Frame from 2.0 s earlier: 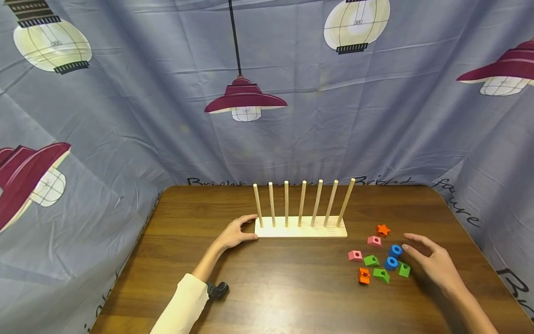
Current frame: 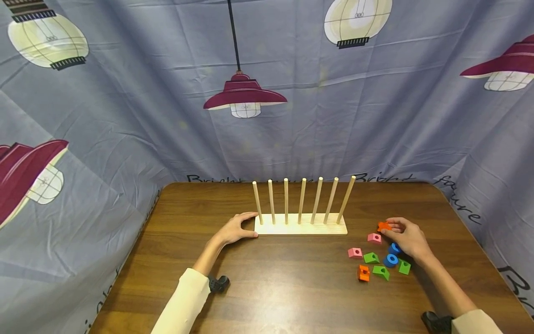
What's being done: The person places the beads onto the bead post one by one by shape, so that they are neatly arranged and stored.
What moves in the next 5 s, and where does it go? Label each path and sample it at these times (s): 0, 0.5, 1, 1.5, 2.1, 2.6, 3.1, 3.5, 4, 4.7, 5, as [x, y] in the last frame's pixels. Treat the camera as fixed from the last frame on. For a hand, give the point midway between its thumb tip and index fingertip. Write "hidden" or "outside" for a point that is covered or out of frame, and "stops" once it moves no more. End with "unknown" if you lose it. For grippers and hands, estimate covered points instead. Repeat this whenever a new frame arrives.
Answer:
orange star-shaped bead: [384, 226] [378, 189] [307, 173] [267, 173] [252, 177] [254, 180] [255, 187] [256, 189] [257, 198] [260, 217] [261, 218]
right hand: [391, 227] [384, 189] [311, 174] [270, 174] [255, 177] [257, 181] [258, 185] [260, 189] [261, 198] [264, 219] [265, 219]

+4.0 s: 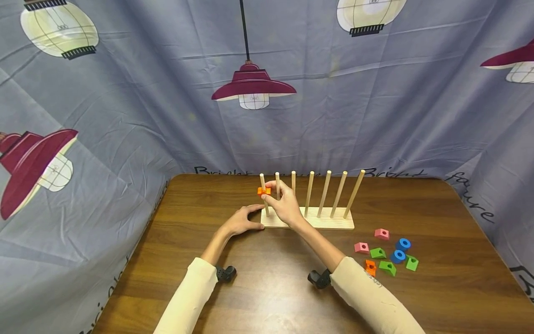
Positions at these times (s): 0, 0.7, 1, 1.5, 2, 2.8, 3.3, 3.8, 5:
orange star-shaped bead: [264, 191] [267, 210] stops
orange star-shaped bead: [370, 267] [370, 267] [370, 267] [370, 267] [370, 267] [370, 267] [370, 267] [369, 265] [306, 205]
right hand: [268, 191] [270, 212] [272, 213] [277, 210] [300, 220] [380, 264] [382, 274] [375, 269] [310, 207]

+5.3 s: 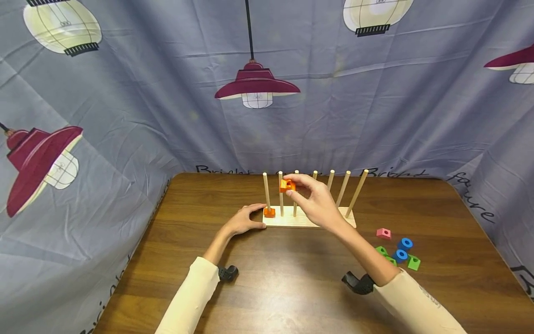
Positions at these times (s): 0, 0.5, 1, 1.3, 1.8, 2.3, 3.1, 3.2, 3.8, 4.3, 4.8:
orange star-shaped bead: [287, 186] [267, 170] [265, 168] [264, 171] [265, 178] [266, 186] [269, 207] stops
right hand: [290, 186] [269, 168] [268, 167] [267, 171] [270, 177] [271, 187] [273, 208] [273, 208] [285, 209] [334, 216] [371, 243]

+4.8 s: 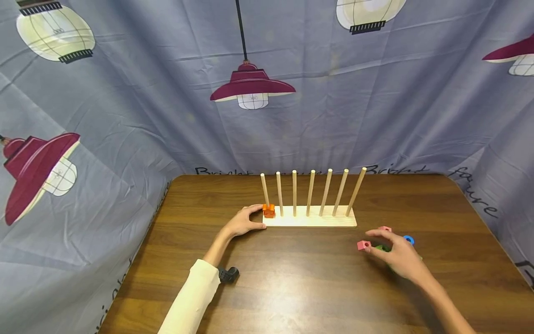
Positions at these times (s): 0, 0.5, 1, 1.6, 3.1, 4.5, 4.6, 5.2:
pink trapezoid bead: [364, 245] [364, 245] [362, 244] [321, 204] [277, 176] [281, 204] [281, 207] [281, 212]
right hand: [371, 242] [368, 247] [368, 246] [328, 205] [282, 176] [286, 205] [286, 208] [287, 211]

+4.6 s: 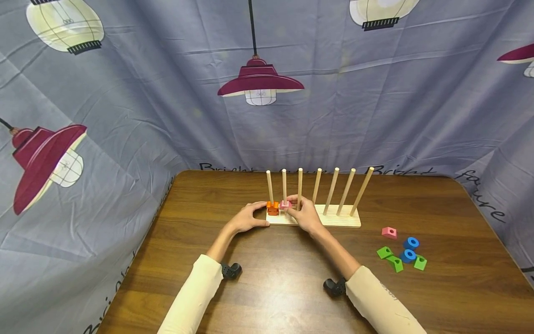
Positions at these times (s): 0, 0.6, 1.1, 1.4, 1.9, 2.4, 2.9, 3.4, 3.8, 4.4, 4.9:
pink trapezoid bead: [389, 232] [389, 232] [389, 232] [389, 232] [389, 232] [389, 232] [389, 231] [388, 218] [373, 196] [303, 177] [287, 167]
right hand: [291, 206] [292, 210] [295, 208] [310, 210] [373, 213] [400, 228] [397, 234] [396, 221] [380, 198] [311, 179] [293, 168]

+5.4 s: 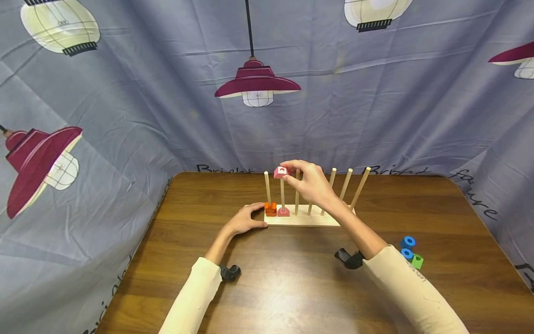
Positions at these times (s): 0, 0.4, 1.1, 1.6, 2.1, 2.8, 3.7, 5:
pink trapezoid bead: [281, 173] [281, 178] [283, 208] stops
blue round bead: [406, 254] [406, 254] [406, 254] [406, 254] [406, 254] [406, 254] [406, 250] [302, 166]
right hand: [286, 172] [289, 179] [290, 208] [294, 207] [342, 217] [416, 246] [409, 251] [305, 165]

